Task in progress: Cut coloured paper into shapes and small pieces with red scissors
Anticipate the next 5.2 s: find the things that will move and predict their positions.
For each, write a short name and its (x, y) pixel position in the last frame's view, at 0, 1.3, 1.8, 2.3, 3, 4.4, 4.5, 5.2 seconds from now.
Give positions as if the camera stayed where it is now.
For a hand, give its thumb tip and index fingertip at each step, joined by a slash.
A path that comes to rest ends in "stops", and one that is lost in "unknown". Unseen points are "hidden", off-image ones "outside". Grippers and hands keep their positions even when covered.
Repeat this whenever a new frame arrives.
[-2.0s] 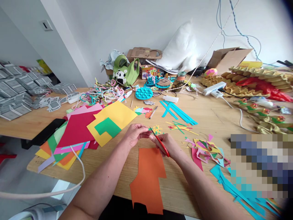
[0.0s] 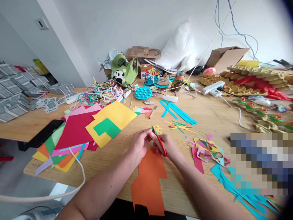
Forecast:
right hand: (148, 134)/(155, 148) (149, 135)/(157, 148) (147, 138)/(156, 149) (147, 140)/(157, 150) (147, 140)/(158, 150) (148, 134)/(155, 147) stops

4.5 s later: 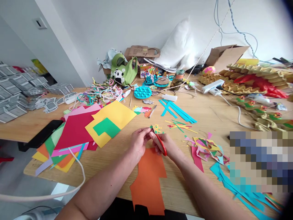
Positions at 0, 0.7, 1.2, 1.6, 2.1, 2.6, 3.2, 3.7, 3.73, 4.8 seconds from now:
right hand: (148, 133)/(155, 147) (147, 134)/(154, 147) (147, 135)/(155, 147) (148, 133)/(155, 146) (149, 133)/(156, 145) (148, 136)/(156, 148) (147, 138)/(157, 148) stops

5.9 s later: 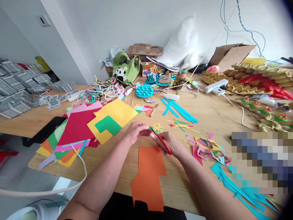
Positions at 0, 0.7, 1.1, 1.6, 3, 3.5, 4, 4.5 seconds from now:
right hand: (149, 137)/(160, 147) (150, 132)/(158, 144) (148, 132)/(155, 145) (148, 132)/(155, 145) (148, 133)/(156, 145) (149, 131)/(157, 144) stops

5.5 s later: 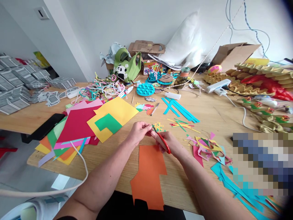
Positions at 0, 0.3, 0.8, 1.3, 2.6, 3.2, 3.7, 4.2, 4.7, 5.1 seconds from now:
red-handled scissors: (162, 139) (162, 139) (161, 140) (161, 140) (161, 139) (165, 135) (167, 132) (166, 134) (165, 135) (181, 135)
left hand: (156, 127)/(152, 129) (155, 127)/(152, 129) (155, 127)/(152, 129) (154, 127)/(152, 128) (153, 127)/(152, 127) (152, 125)/(151, 127) (153, 126)/(151, 128) (160, 131)/(155, 133) (161, 132)/(157, 134) (148, 123)/(147, 122)
right hand: (149, 134)/(158, 145) (149, 134)/(159, 145) (149, 135)/(159, 146) (149, 135)/(160, 146) (149, 133)/(160, 145) (154, 129)/(161, 143) (166, 119)/(163, 137) (158, 131)/(158, 129) (161, 130)/(160, 130) (182, 135)/(180, 137)

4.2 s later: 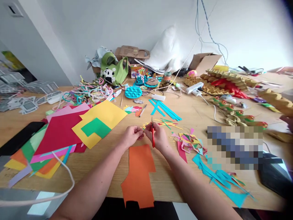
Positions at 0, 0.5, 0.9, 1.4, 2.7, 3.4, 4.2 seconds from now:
red-handled scissors: (153, 133) (152, 134) (167, 133) (169, 132) (159, 128) (151, 147) (171, 134)
orange paper sheet with notched edges: (139, 175) (139, 175) (139, 175) (139, 175) (139, 175) (139, 175) (137, 149)
left hand: (147, 131)/(143, 134) (148, 131)/(145, 134) (136, 125)/(136, 123) (137, 130)/(143, 128) (137, 132)/(141, 126) (132, 126)/(137, 121) (143, 132)/(145, 137)
right hand: (146, 131)/(146, 129) (148, 130)/(147, 130) (167, 133)/(166, 135) (170, 134)/(167, 134) (154, 127)/(152, 124) (152, 146)/(149, 146) (160, 139)/(163, 138)

